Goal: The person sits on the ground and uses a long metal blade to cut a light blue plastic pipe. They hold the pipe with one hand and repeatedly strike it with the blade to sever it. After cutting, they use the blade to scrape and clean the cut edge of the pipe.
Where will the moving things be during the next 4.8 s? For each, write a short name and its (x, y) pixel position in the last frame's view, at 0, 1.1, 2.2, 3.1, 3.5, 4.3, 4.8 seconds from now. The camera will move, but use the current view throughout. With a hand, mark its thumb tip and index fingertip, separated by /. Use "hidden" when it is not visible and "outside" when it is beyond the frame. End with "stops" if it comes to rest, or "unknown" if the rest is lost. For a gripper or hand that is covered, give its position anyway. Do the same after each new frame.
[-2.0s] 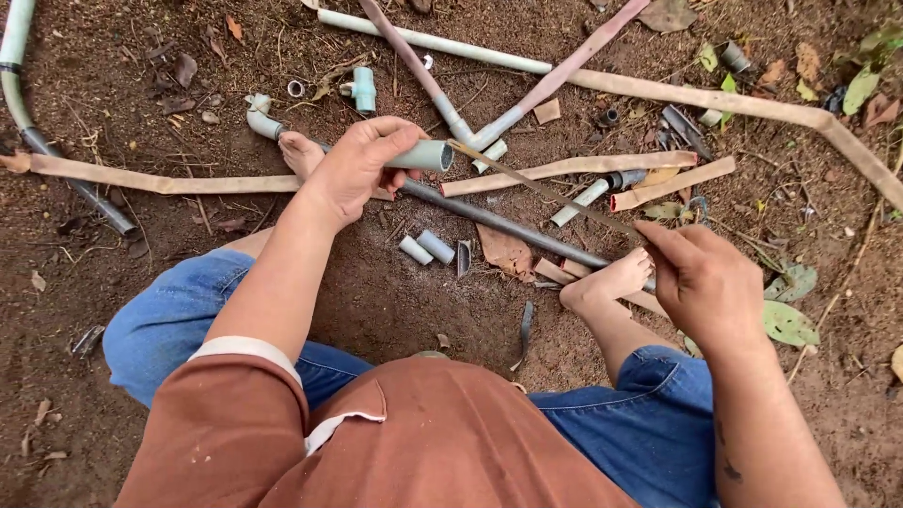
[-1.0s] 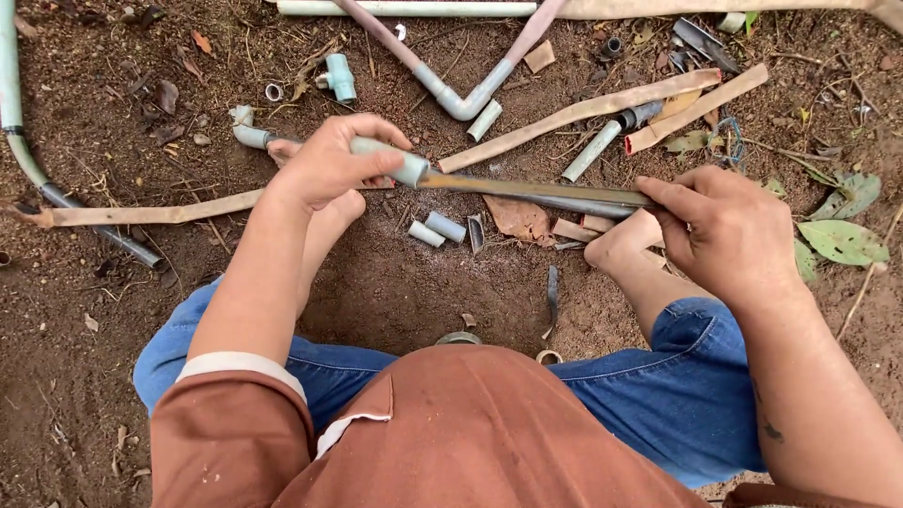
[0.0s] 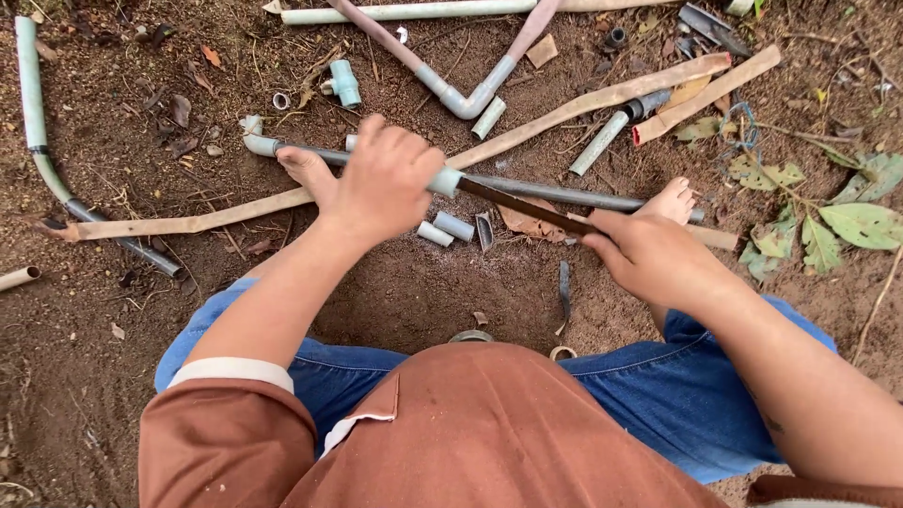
short light blue plastic pipe: (432, 175) (475, 200) (360, 91) (505, 230) (507, 216) (509, 215) (499, 204)
long metal hacksaw blade: (525, 207) (484, 215) (560, 98) (390, 164) (424, 113) (421, 122) (417, 96)
left hand: (415, 169)/(430, 163) (495, 161)/(475, 177) (385, 76)/(365, 83) (517, 265)/(510, 258) (507, 239)/(518, 239) (520, 231)/(518, 230) (527, 225)/(536, 219)
right hand: (590, 243)/(595, 249) (515, 251)/(508, 283) (633, 200)/(625, 211) (508, 250)/(539, 226) (520, 227)/(543, 222) stops

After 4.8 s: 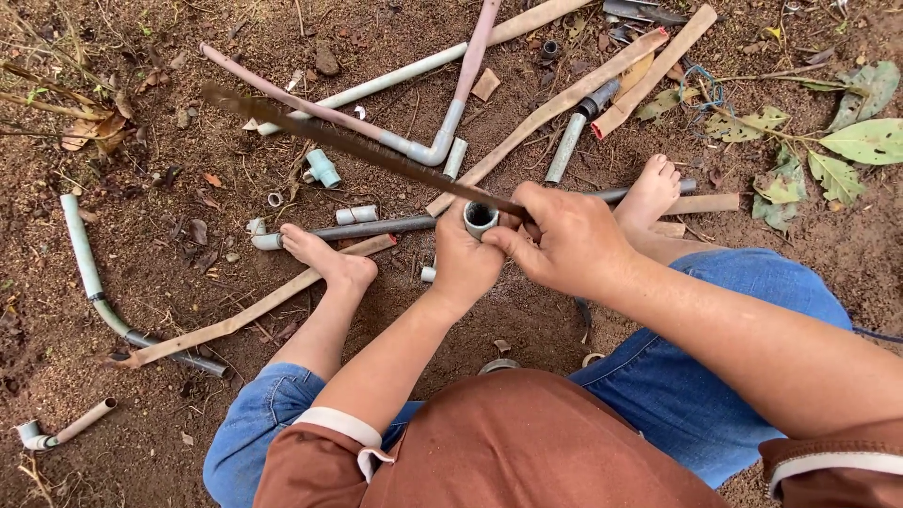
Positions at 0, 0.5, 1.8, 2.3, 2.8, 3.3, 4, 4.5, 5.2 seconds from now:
short light blue plastic pipe: (480, 219) (492, 251) (494, 239) (484, 258) (500, 274) (488, 276) (495, 258) (492, 239) (496, 227)
long metal hacksaw blade: (367, 150) (362, 191) (371, 172) (372, 200) (368, 262) (354, 284) (357, 241) (369, 225) (386, 164)
left hand: (515, 230)/(517, 222) (514, 283)/(524, 258) (501, 270)/(516, 233) (489, 268)/(515, 238) (364, 229)/(406, 229) (496, 320)/(490, 307) (497, 280)/(506, 277) (509, 258)/(499, 252) (505, 237)/(495, 213)
right hand: (494, 230)/(515, 224) (498, 268)/(521, 247) (498, 248)/(524, 229) (498, 266)/(523, 238) (498, 298)/(523, 252) (492, 304)/(519, 256) (496, 278)/(522, 242) (498, 255)/(523, 240) (506, 238)/(528, 235)

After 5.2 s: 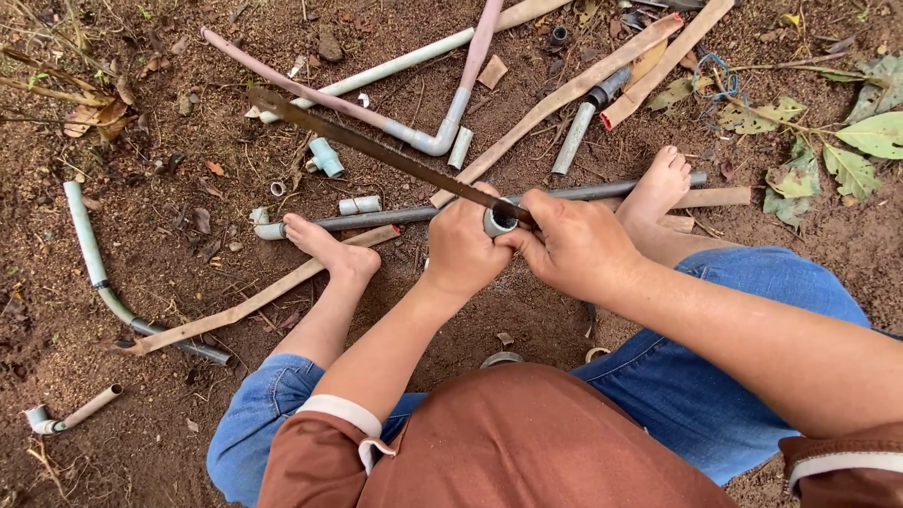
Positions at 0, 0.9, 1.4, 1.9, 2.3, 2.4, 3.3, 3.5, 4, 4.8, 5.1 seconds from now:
short light blue plastic pipe: (499, 220) (494, 255) (489, 279) (489, 251) (492, 249) (490, 248) (498, 242) (500, 261) (437, 215) (376, 250) (368, 255)
long metal hacksaw blade: (388, 155) (355, 198) (365, 289) (348, 233) (359, 239) (360, 245) (353, 186) (352, 229) (428, 176) (490, 221) (495, 234)
left hand: (508, 231)/(498, 206) (506, 296)/(523, 277) (501, 329)/(500, 315) (501, 286)/(493, 282) (510, 271)/(504, 262) (510, 265)/(502, 259) (514, 262)/(511, 242) (509, 279)/(512, 269) (447, 242)/(448, 237) (384, 285)/(374, 276) (380, 291)/(371, 280)
right hand: (509, 231)/(532, 227) (494, 268)/(523, 237) (493, 307)/(523, 256) (493, 278)/(524, 240) (493, 268)/(519, 238) (492, 264)/(520, 240) (495, 262)/(526, 230) (495, 278)/(524, 239) (555, 224)/(564, 220) (597, 219)/(604, 196) (599, 224)/(603, 197)

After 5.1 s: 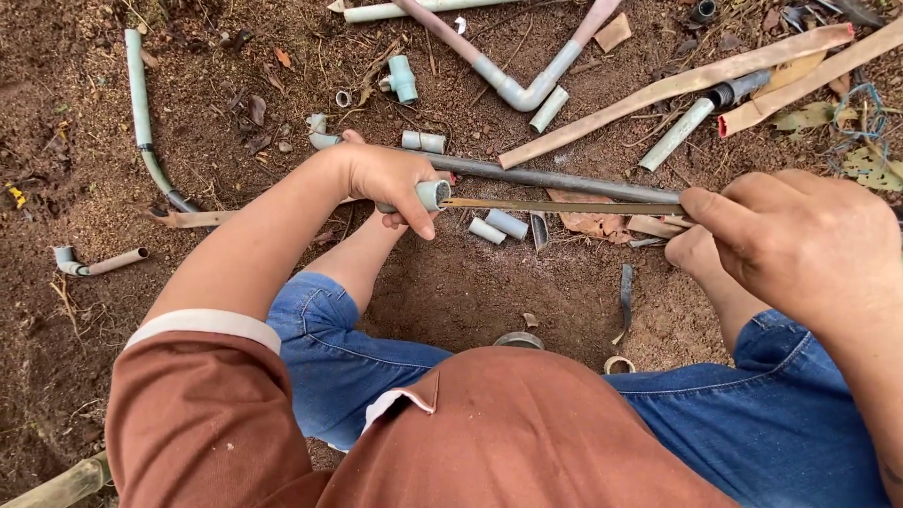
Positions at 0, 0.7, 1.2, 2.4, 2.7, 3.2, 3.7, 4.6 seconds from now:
short light blue plastic pipe: (419, 196) (432, 215) (469, 235) (457, 167) (460, 172) (458, 151) (451, 107) (461, 143)
long metal hacksaw blade: (564, 207) (562, 213) (565, 214) (513, 225) (517, 212) (530, 150) (523, 145) (508, 161)
left hand: (422, 238)/(415, 224) (439, 253)/(431, 240) (467, 265)/(461, 255) (486, 126)/(456, 141) (466, 145)/(457, 155) (457, 164)/(447, 151) (450, 88)/(444, 86) (460, 141)/(459, 143)
right hand: (691, 226)/(707, 196) (686, 226)/(685, 182) (665, 199)/(678, 208) (564, 280)/(559, 320) (582, 258)/(578, 275) (599, 174)/(624, 171) (594, 194)/(587, 214) (560, 200)/(563, 205)

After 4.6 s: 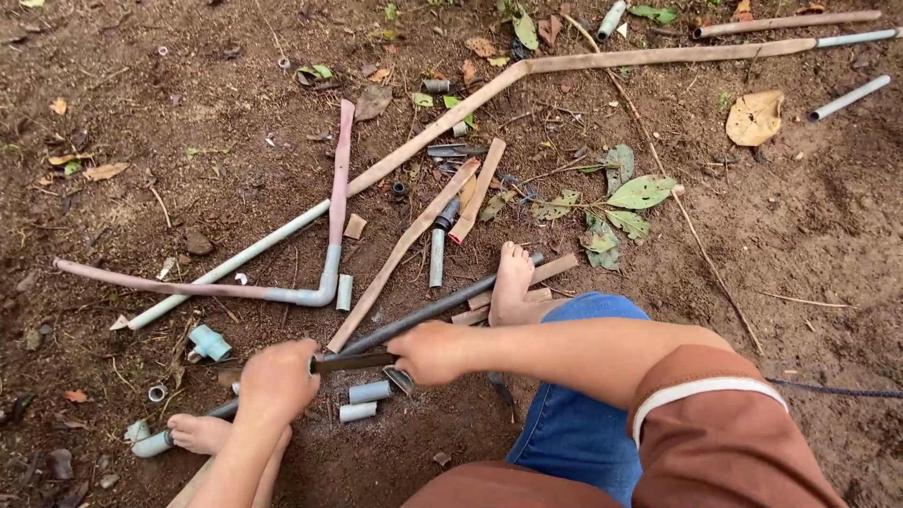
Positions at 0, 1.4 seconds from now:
long metal hacksaw blade: (350, 363) (375, 364)
left hand: (306, 365)/(306, 367) (321, 392)/(316, 357)
right hand: (403, 369)/(409, 371) (423, 335)/(434, 344)

